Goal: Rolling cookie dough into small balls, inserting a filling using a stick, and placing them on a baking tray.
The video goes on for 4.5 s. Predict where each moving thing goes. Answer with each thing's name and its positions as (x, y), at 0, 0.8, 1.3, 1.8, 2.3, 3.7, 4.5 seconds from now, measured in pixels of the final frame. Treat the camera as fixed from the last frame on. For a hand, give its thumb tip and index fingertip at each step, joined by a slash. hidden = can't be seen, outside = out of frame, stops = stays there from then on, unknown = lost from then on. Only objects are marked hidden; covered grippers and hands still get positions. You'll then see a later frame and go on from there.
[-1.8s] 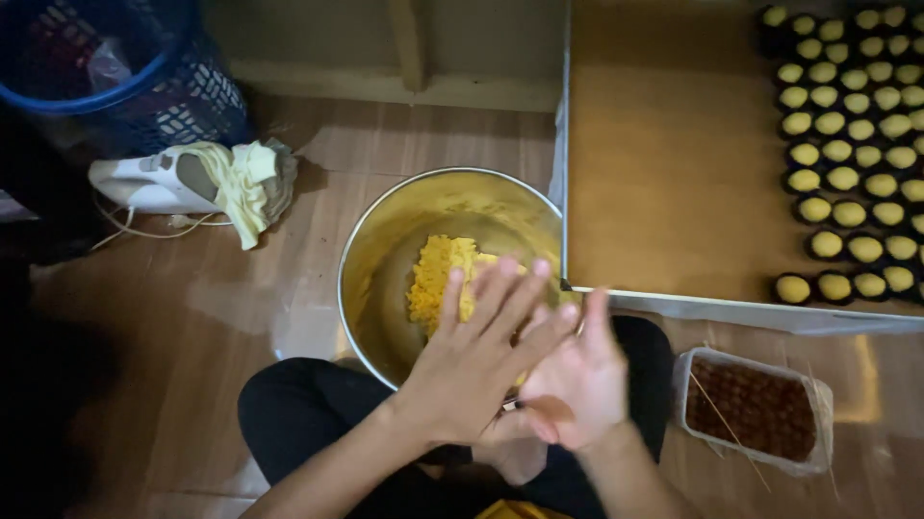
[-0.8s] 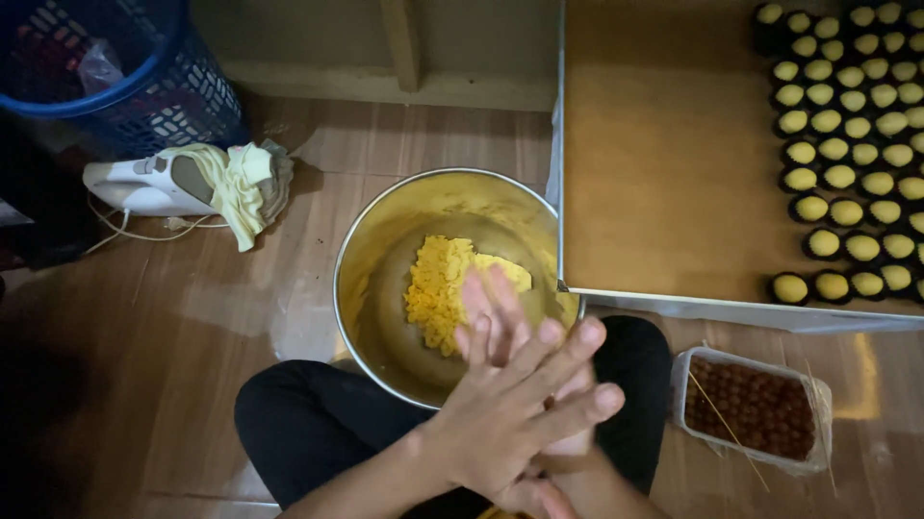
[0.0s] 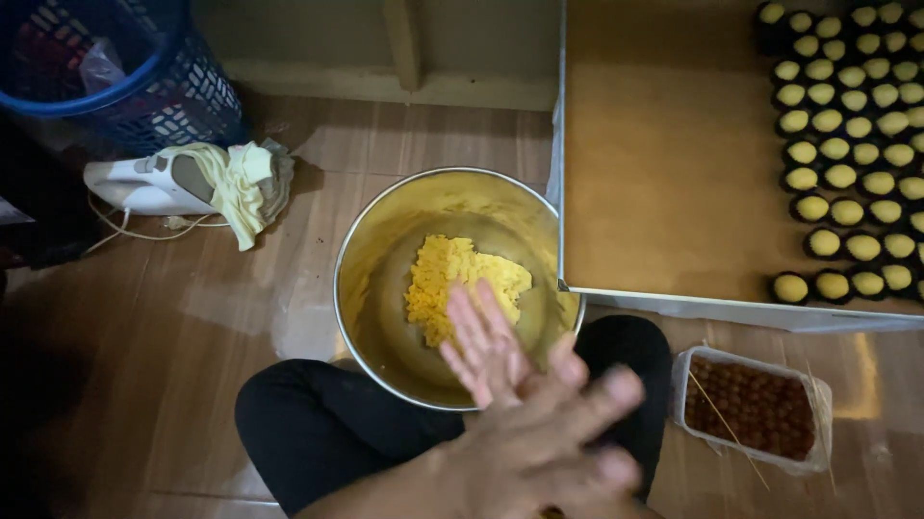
left hand: outside/(634, 473) outside/(647, 415) (573, 468)/(611, 343) (543, 372)/(517, 285) (385, 287)/(410, 229) (431, 300)/(447, 244) (386, 298)/(413, 243)
right hand: (575, 339)/(481, 287) (606, 302)/(505, 262) (544, 333)/(467, 304) (616, 317)/(508, 269) (554, 403)/(447, 341) (515, 450)/(480, 305) (529, 459)/(474, 336)

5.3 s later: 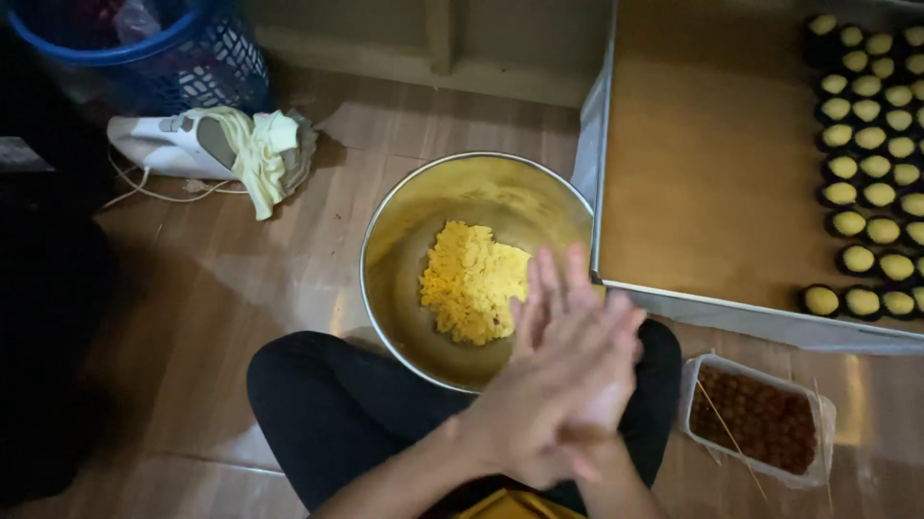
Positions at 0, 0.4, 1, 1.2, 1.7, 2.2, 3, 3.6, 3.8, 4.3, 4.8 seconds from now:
small yellow dough ball: (515, 360) (542, 380) (544, 342) (529, 343) (518, 332) (519, 343) (527, 354) (529, 343) (542, 344) (546, 354) (512, 352)
left hand: (622, 501)/(627, 338) (478, 396)/(554, 280) (445, 321)/(546, 265) (448, 322)/(539, 266) (393, 281)/(489, 230) (459, 304)/(523, 257) (506, 342)/(548, 297) (477, 343)/(526, 276) (504, 381)/(531, 301) (547, 389)/(540, 340) (496, 315)/(478, 265)
right hand: (643, 311)/(574, 249) (654, 329)/(587, 240) (673, 285)/(641, 181) (618, 314)/(609, 193) (582, 306)/(578, 199) (637, 322)/(590, 195) (721, 295)/(641, 175) (652, 317)/(633, 180) (690, 292)/(667, 176) (671, 278)/(666, 158) (585, 267)/(495, 223)

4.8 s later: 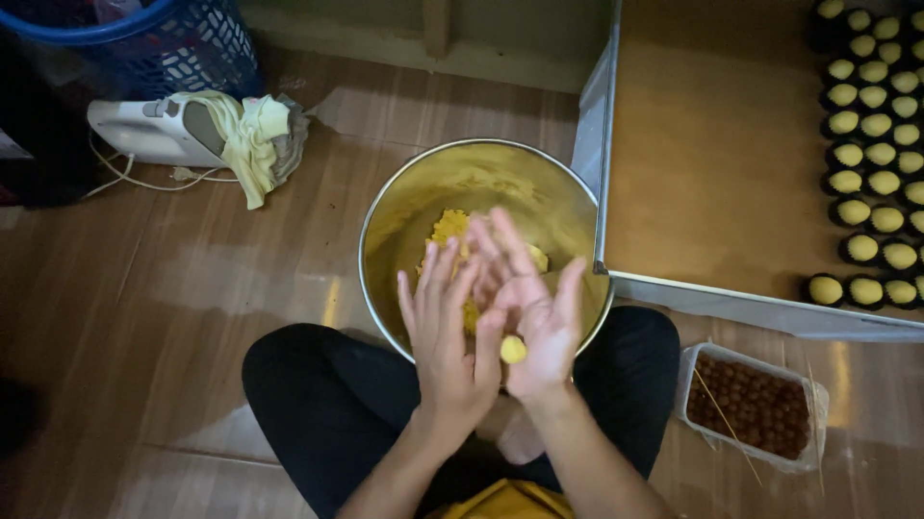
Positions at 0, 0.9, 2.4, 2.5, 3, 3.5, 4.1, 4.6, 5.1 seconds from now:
small yellow dough ball: (513, 349) hidden hidden hidden hidden hidden hidden hidden (533, 336)
left hand: (497, 312)/(478, 260) (604, 447)/(629, 326) (625, 498)/(694, 409) (614, 411)/(650, 323) outside/(716, 422) (623, 474)/(677, 378) outside/(727, 437) (634, 410)/(643, 302) (538, 364)/(540, 306)
right hand: (589, 263)/(495, 216) (589, 430)/(539, 278) (612, 270)/(483, 258) (614, 313)/(493, 259) (551, 292)/(435, 301) (608, 296)/(496, 265) (573, 287)/(455, 282) (644, 373)/(586, 255) (622, 281)/(522, 251)

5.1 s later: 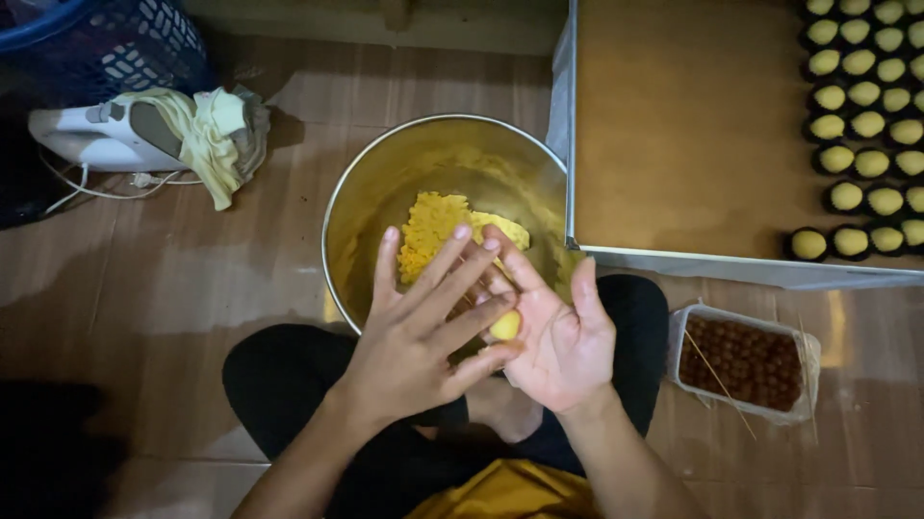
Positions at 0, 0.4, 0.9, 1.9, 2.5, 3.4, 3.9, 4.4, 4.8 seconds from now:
small yellow dough ball: (505, 324) (505, 328) (482, 325) outside hidden hidden hidden hidden hidden
left hand: (510, 354)/(506, 294) (506, 351)/(518, 309) (488, 351)/(479, 290) (451, 306)/(456, 261) (455, 313)/(449, 273) (455, 312)/(450, 273) (452, 276)/(450, 233) (336, 184)/(392, 169) (331, 183)/(376, 172)
right hand: (593, 257)/(486, 235) (608, 263)/(502, 224) (523, 306)/(475, 286) outside outside outside outside (475, 294)/(457, 275) (436, 242)/(429, 237)

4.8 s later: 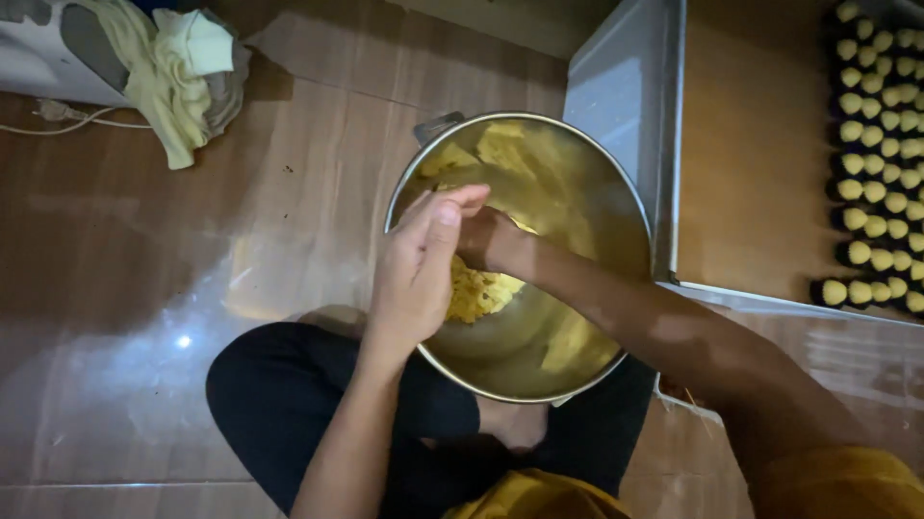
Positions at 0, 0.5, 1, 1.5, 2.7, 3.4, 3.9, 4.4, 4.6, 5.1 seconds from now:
left hand: (448, 202)/(480, 191) (437, 204)/(475, 194) (443, 203)/(478, 195) (441, 209)/(477, 197) (433, 200)/(472, 189) (580, 314)/(594, 272) (573, 292)/(580, 262) (547, 281)/(560, 247) stops
right hand: (449, 250)/(439, 242) (462, 217)/(498, 201) (456, 215)/(489, 198) (455, 215)/(484, 195) (429, 254)/(431, 241) (563, 283)/(546, 288) (561, 284)/(548, 274) (561, 291)/(553, 282) (566, 289)/(555, 282) (563, 297)/(558, 292)

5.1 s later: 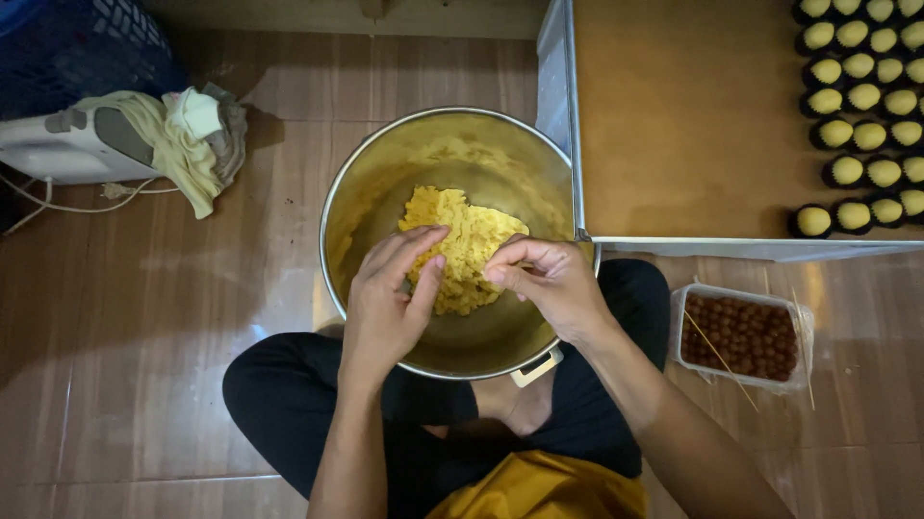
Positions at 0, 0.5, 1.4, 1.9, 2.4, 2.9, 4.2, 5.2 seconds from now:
right hand: (491, 276)/(488, 271) (490, 279)/(488, 274) (490, 281)/(498, 276) (484, 289)/(498, 277) (493, 277)/(480, 274) (528, 265)/(526, 287) (515, 250)/(516, 285) (495, 276)/(480, 275)

